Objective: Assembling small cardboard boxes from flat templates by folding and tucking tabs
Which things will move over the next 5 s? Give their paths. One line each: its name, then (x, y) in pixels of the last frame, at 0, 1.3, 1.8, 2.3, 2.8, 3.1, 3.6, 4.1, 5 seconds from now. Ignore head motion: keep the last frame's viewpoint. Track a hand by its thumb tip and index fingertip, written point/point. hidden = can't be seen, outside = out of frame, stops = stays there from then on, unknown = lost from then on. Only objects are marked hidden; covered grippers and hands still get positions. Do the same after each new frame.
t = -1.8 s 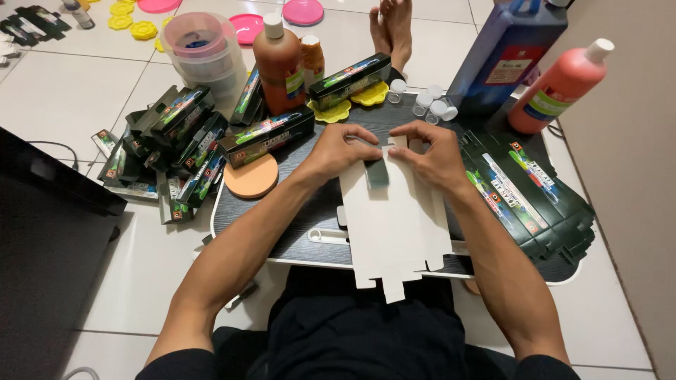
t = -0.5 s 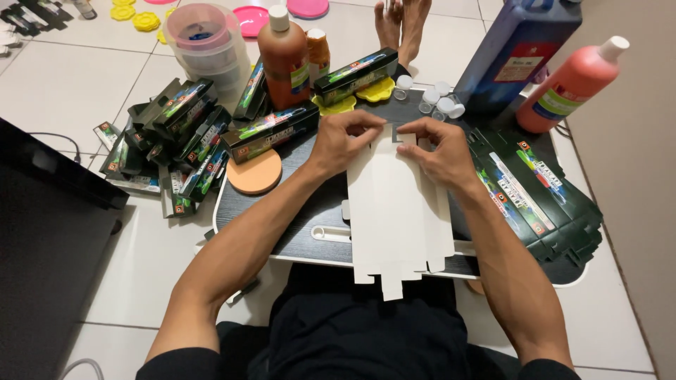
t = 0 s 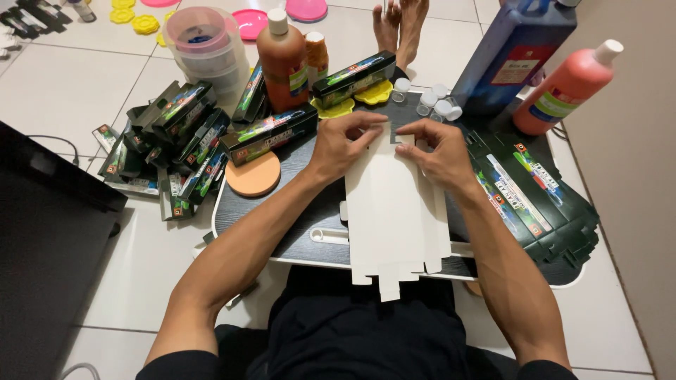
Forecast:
flat cardboard box template, white inside: (394, 209) (394, 214) (395, 211) (395, 215) (396, 203) (383, 198) (386, 200) (389, 205) (393, 210)
left hand: (383, 127)/(387, 117) (392, 141)/(388, 118) (390, 161)/(392, 146) (386, 159)/(390, 149) (384, 191)/(394, 134) (378, 133)/(376, 125) (372, 132)/(364, 101) (386, 142)/(393, 137) (390, 147)/(378, 145)

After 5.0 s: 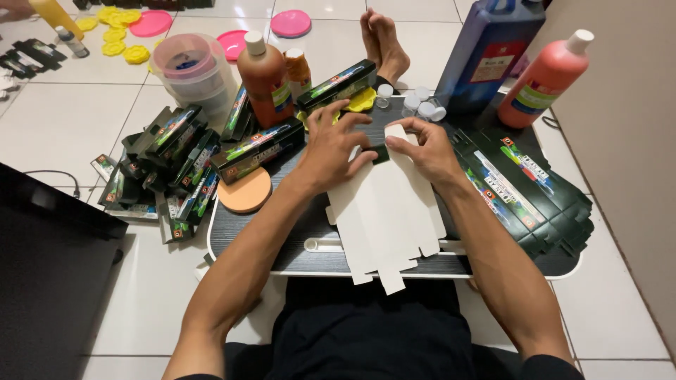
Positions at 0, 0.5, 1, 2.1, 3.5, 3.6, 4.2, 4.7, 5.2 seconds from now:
flat cardboard box template, white inside: (384, 214) (384, 218) (380, 220) (380, 198) (375, 201) (375, 200) (380, 213) (373, 215) (390, 195)
left hand: (375, 153)/(364, 152) (379, 157)/(372, 157) (376, 159)/(364, 159) (375, 128)/(366, 129) (386, 138)/(376, 131) (383, 135)/(376, 133) (379, 147)/(375, 146) (386, 139)/(376, 145) (391, 118)/(358, 61)
right hand: (386, 142)/(389, 125) (387, 151)/(391, 125) (384, 158)/(386, 131) (392, 145)/(395, 124) (393, 137)/(392, 132) (392, 135)/(391, 132) (386, 141)/(386, 139) (388, 143)/(388, 140) (411, 127)/(412, 130)

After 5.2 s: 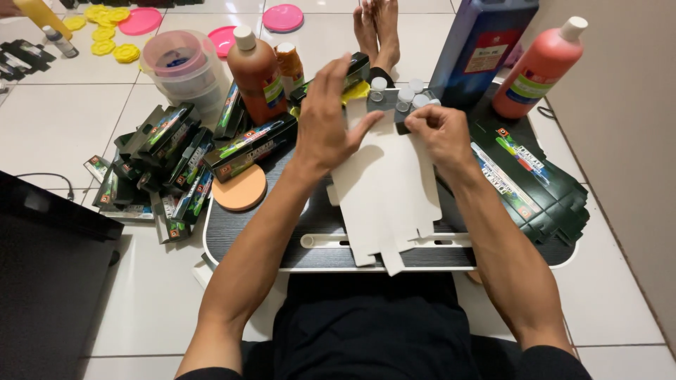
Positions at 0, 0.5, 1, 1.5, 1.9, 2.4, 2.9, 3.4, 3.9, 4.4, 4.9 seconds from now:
flat cardboard box template, white inside: (386, 190) (376, 159) (371, 157) (367, 146) (379, 111) (377, 185) (368, 187) (350, 188) (346, 184) (348, 186) (353, 186)
left hand: (383, 112)/(349, 54) (359, 113)/(351, 82) (361, 113)/(348, 89) (357, 114)/(338, 87) (331, 108)/(323, 86) (348, 141)/(351, 121) (352, 130)/(351, 107) (363, 127)/(364, 118) (367, 127)/(364, 124) (374, 135)/(364, 136) (377, 129)/(367, 131)
right hand: (405, 120)/(406, 123) (411, 112)/(415, 114) (415, 110)/(416, 113) (405, 113)/(413, 113) (444, 80)/(434, 87) (424, 121)/(388, 130) (383, 162)/(380, 147) (376, 144)/(371, 143) (375, 140)/(368, 139) (380, 131)/(382, 138) (383, 128)/(387, 135)

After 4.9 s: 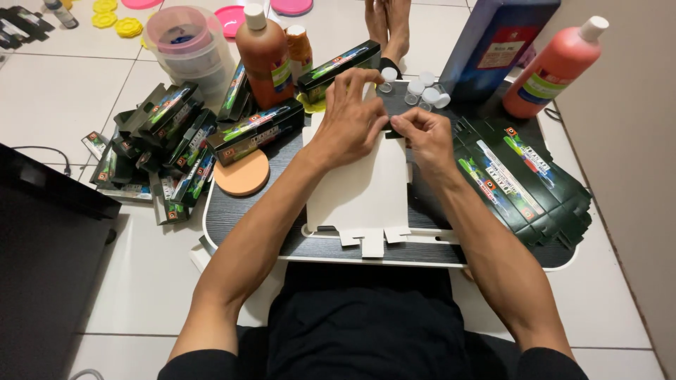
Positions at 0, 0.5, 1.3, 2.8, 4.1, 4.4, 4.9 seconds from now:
flat cardboard box template, white inside: (358, 176) (366, 173) (372, 161) (377, 179) (373, 190) stops
left hand: (388, 119)/(378, 121) (388, 106)/(385, 69) (370, 102)/(365, 80) (382, 122)/(382, 115) (384, 136)/(372, 135) (379, 137)/(370, 136) (383, 135)/(381, 127)
right hand: (393, 119)/(396, 126) (401, 110)/(403, 119) (412, 93)/(404, 105) (396, 125)/(400, 111) (386, 133)/(386, 126) stops

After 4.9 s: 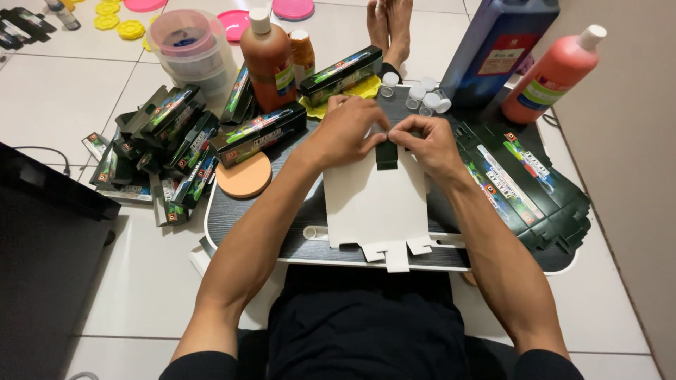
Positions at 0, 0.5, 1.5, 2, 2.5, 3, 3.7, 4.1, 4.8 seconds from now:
flat cardboard box template, white inside: (375, 193) (377, 183) (372, 194) (376, 196) (372, 196) (367, 200) (369, 194) (372, 189) (373, 176)
left hand: (385, 139)/(383, 132) (392, 167)/(396, 123) (385, 110)/(384, 99) (390, 114)/(384, 118) (384, 118)/(379, 117) (386, 122)/(383, 122) (388, 123)/(390, 108) (385, 108)/(392, 100) (390, 120)/(393, 103)
right hand: (390, 137)/(391, 133) (400, 123)/(400, 122) (384, 132)/(386, 131) (386, 136)/(388, 132) (383, 136)/(384, 132) (379, 141)/(381, 138) (387, 135)/(386, 134) (388, 132)/(389, 127) (392, 132)/(408, 100)

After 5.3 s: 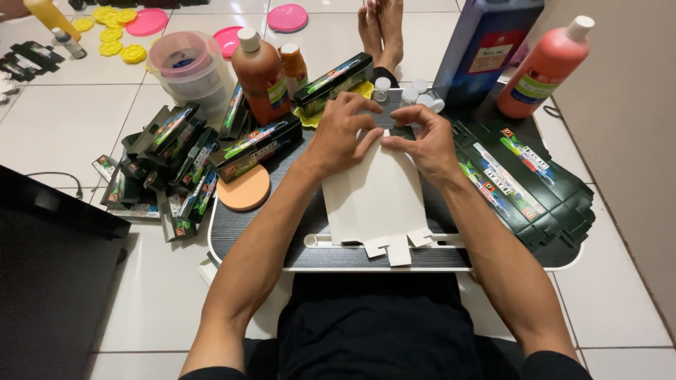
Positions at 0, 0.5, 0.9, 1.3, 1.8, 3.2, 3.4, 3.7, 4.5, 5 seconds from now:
flat cardboard box template, white inside: (373, 190) (376, 190) (384, 179) (388, 179) (392, 180) (390, 181) (393, 186) (396, 183) (384, 187) (383, 188)
left hand: (383, 131)/(372, 135) (381, 128)/(384, 119) (369, 128)/(366, 101) (371, 124)/(370, 105) (373, 128)/(377, 114) (373, 132)/(374, 116) (376, 139)/(373, 131) (381, 126)/(380, 128) (376, 141)/(372, 141) (380, 140)/(374, 141)
right hand: (382, 138)/(396, 110) (384, 140)/(394, 114) (395, 129)/(407, 106) (394, 133)/(406, 104) (398, 130)/(408, 105) (397, 120)/(399, 117) (397, 119)/(400, 118) (401, 118)/(404, 118) (396, 120)/(399, 121) (393, 122)/(397, 123)

